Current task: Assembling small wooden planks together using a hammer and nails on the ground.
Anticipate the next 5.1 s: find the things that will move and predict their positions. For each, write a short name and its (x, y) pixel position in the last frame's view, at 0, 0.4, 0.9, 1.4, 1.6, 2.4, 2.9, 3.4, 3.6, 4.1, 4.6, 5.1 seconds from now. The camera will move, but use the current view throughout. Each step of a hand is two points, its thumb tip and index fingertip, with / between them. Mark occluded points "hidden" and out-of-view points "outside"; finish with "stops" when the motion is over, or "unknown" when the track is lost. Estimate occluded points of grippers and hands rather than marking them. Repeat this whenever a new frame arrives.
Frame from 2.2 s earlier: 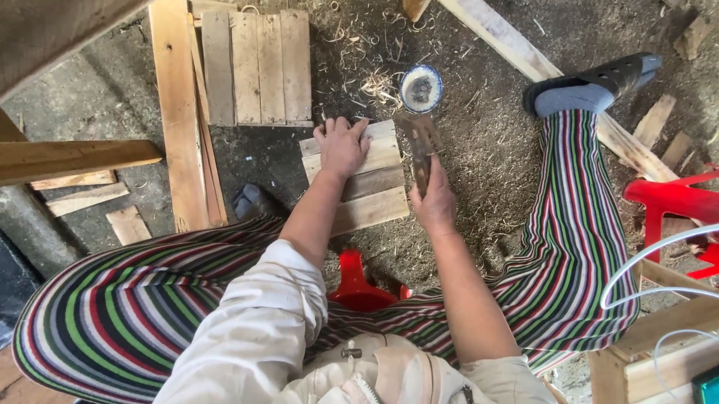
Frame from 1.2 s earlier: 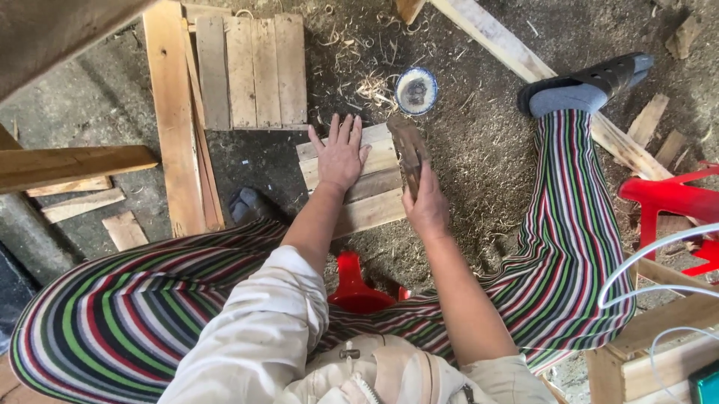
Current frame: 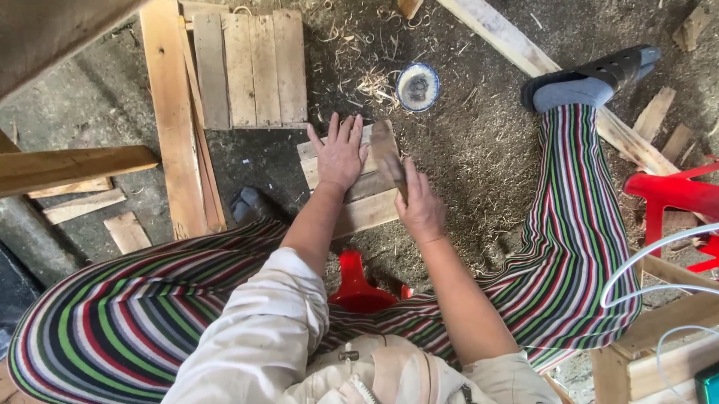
claw hammer with wooden handle: (398, 175) (402, 171) (393, 171) (417, 164) (434, 159) (426, 160) (427, 160) (427, 161) (427, 160) (429, 163) (442, 184) (442, 184)
narrow pale wooden slat: (359, 134) (359, 134) (359, 134) (359, 134) (359, 134) (358, 131) (357, 130) (356, 128) (359, 130) (358, 130) (362, 133) (325, 145)
left hand: (367, 147)/(360, 118) (366, 148)/(360, 118) (365, 147)/(361, 118) (366, 147)/(360, 118) (366, 146)/(360, 118) (359, 136)/(354, 122) (357, 136)/(353, 124) (352, 130)/(351, 123) (356, 133)/(353, 126) (352, 133)/(349, 128) (387, 110)/(371, 120) (380, 118)/(376, 122)
right hand: (400, 193)/(405, 162) (401, 188)/(408, 156) (396, 192)/(396, 160) (405, 178)/(420, 152) (419, 173)/(439, 155) (412, 171)/(428, 158) (411, 172)/(428, 158) (412, 171)/(429, 157) (411, 171)/(428, 158) (420, 178)/(435, 166) (388, 174)/(402, 158) (385, 178)/(394, 156)

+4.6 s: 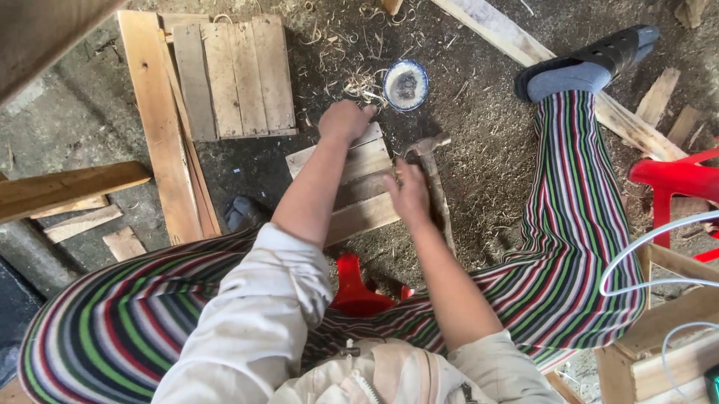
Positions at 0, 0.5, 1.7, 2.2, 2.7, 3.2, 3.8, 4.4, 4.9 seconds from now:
claw hammer with wooden handle: (437, 191) (437, 191) (437, 191) (437, 191) (437, 191) (437, 191) (431, 177) (453, 174) (470, 180)
narrow pale wooden slat: (349, 140) (315, 154) (344, 137) (343, 138) (337, 138) stops
left hand: (375, 114)/(360, 125) (371, 122)/(367, 125) (362, 134)/(359, 132) (361, 138)/(359, 135) (357, 137)/(357, 135) stops
right hand: (381, 179)/(394, 162) (379, 182)/(386, 160) (379, 181)/(386, 157) (379, 181)/(386, 157) (365, 143)/(378, 131) (368, 132)/(376, 134) (419, 189)/(439, 180) (467, 137)/(465, 107) (419, 158)/(435, 144)

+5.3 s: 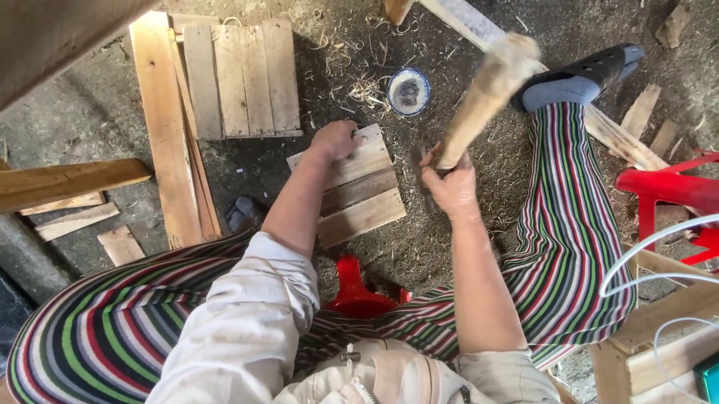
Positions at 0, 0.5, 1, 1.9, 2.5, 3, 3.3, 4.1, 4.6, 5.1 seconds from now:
claw hammer with wooden handle: (463, 129) (435, 123) (409, 113) (414, 80) (466, 151) (469, 151) (464, 167) (477, 114) (466, 117) (445, 106)
small panel of wooden slats: (354, 190) (354, 190) (354, 189) (356, 188) (365, 208) (351, 178) (355, 185) (366, 194) (361, 207) (367, 207)
narrow pale wooden slat: (343, 143) (342, 142) (340, 142) (337, 145) (351, 164) (326, 138) (330, 144) (352, 150) (353, 165) (351, 163)
left hand: (360, 138)/(357, 137) (359, 141)/(356, 139) (359, 138)/(356, 136) (360, 143)/(351, 125) (375, 152)/(366, 118) (321, 149)/(312, 142) (334, 161)/(312, 150) (378, 147)/(372, 145) (380, 163)/(376, 162) (380, 164)/(363, 157)
right hand: (424, 174)/(433, 160) (403, 164)/(422, 148) (387, 135)/(403, 118) (396, 93)/(414, 74) (438, 152)/(478, 135) (446, 155)/(462, 152) (430, 170)/(449, 165) (451, 103)/(451, 117) (440, 108)/(444, 121) (418, 96)/(431, 105)

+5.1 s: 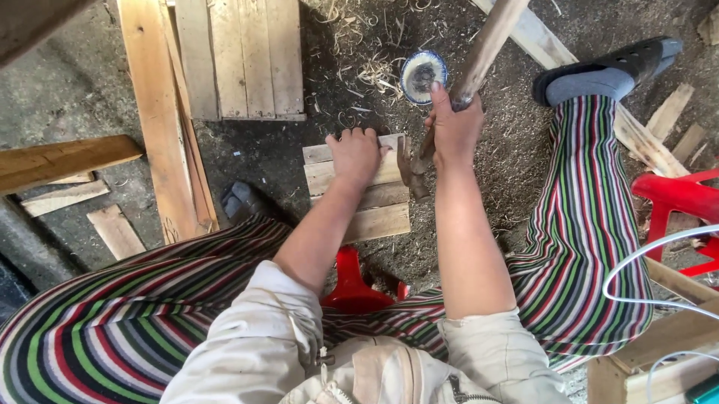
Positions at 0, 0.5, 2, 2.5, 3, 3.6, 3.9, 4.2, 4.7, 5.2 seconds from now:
claw hammer with wooden handle: (463, 95) (457, 91) (459, 93) (472, 93) (475, 106) (482, 125) (454, 108) (461, 99) (475, 95) (487, 102)
left hand: (386, 151)/(368, 142) (389, 146)/(369, 124) (386, 151)/(367, 130) (386, 151)/(368, 132) (385, 153)/(367, 135) stops
right hand: (433, 82)/(447, 92) (426, 84)/(444, 80) (433, 93)/(452, 87) (446, 90)/(456, 88) (453, 106)/(464, 107) (453, 116)/(463, 115) (424, 102)/(444, 94) (434, 97)/(452, 90) (448, 89)/(459, 88) (463, 94)/(473, 101)

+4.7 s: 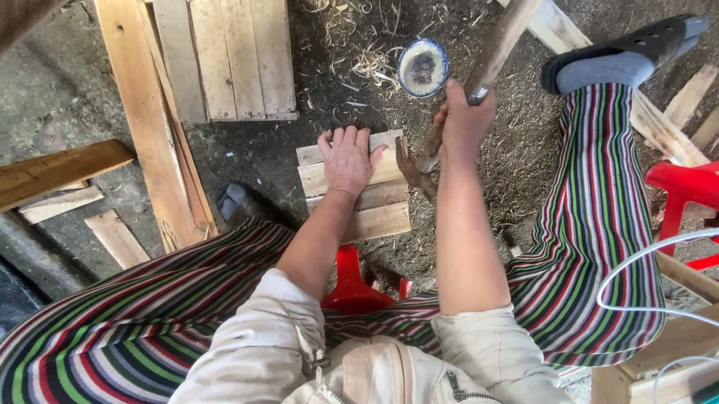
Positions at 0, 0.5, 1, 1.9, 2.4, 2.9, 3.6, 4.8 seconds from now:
claw hammer with wooden handle: (479, 90) (492, 96) (473, 106) (476, 94) (482, 87) (507, 84) (459, 195) (473, 183)
left hand: (385, 149)/(366, 134) (384, 149)/(365, 135) (385, 148)/(365, 135) (384, 145)/(365, 133) (384, 145)/(366, 135) (382, 150)/(367, 138) (384, 154)/(362, 119) (360, 141)/(355, 142)
right hand: (449, 84)/(461, 82) (465, 87)/(476, 94) (446, 99)/(462, 95) (449, 79)/(460, 82) (454, 74)/(462, 80) (469, 83)/(487, 97) (423, 191)/(446, 172) (443, 189)/(473, 174)

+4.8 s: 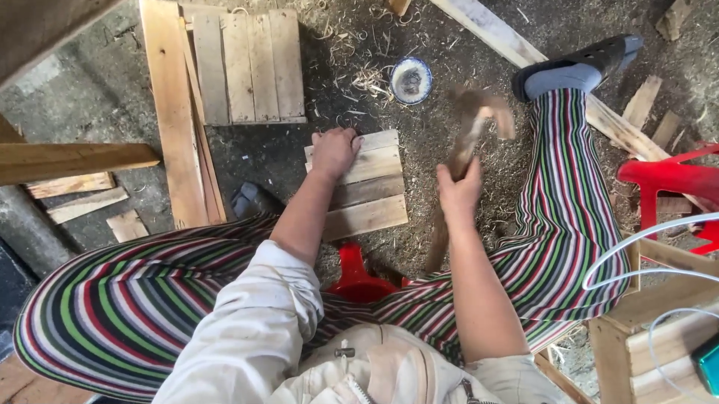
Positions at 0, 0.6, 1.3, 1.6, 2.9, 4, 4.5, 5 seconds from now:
claw hammer with wooden handle: (460, 163) (425, 176) (426, 179) (423, 179) (423, 176) (423, 182) (415, 181) (413, 180)
right hand: (434, 169)/(459, 155) (404, 189)/(419, 184) (406, 185)/(422, 182) (405, 191)/(418, 187) (411, 186)/(422, 179) (409, 190)/(423, 186) (408, 192)/(419, 186) (406, 194)/(417, 187)

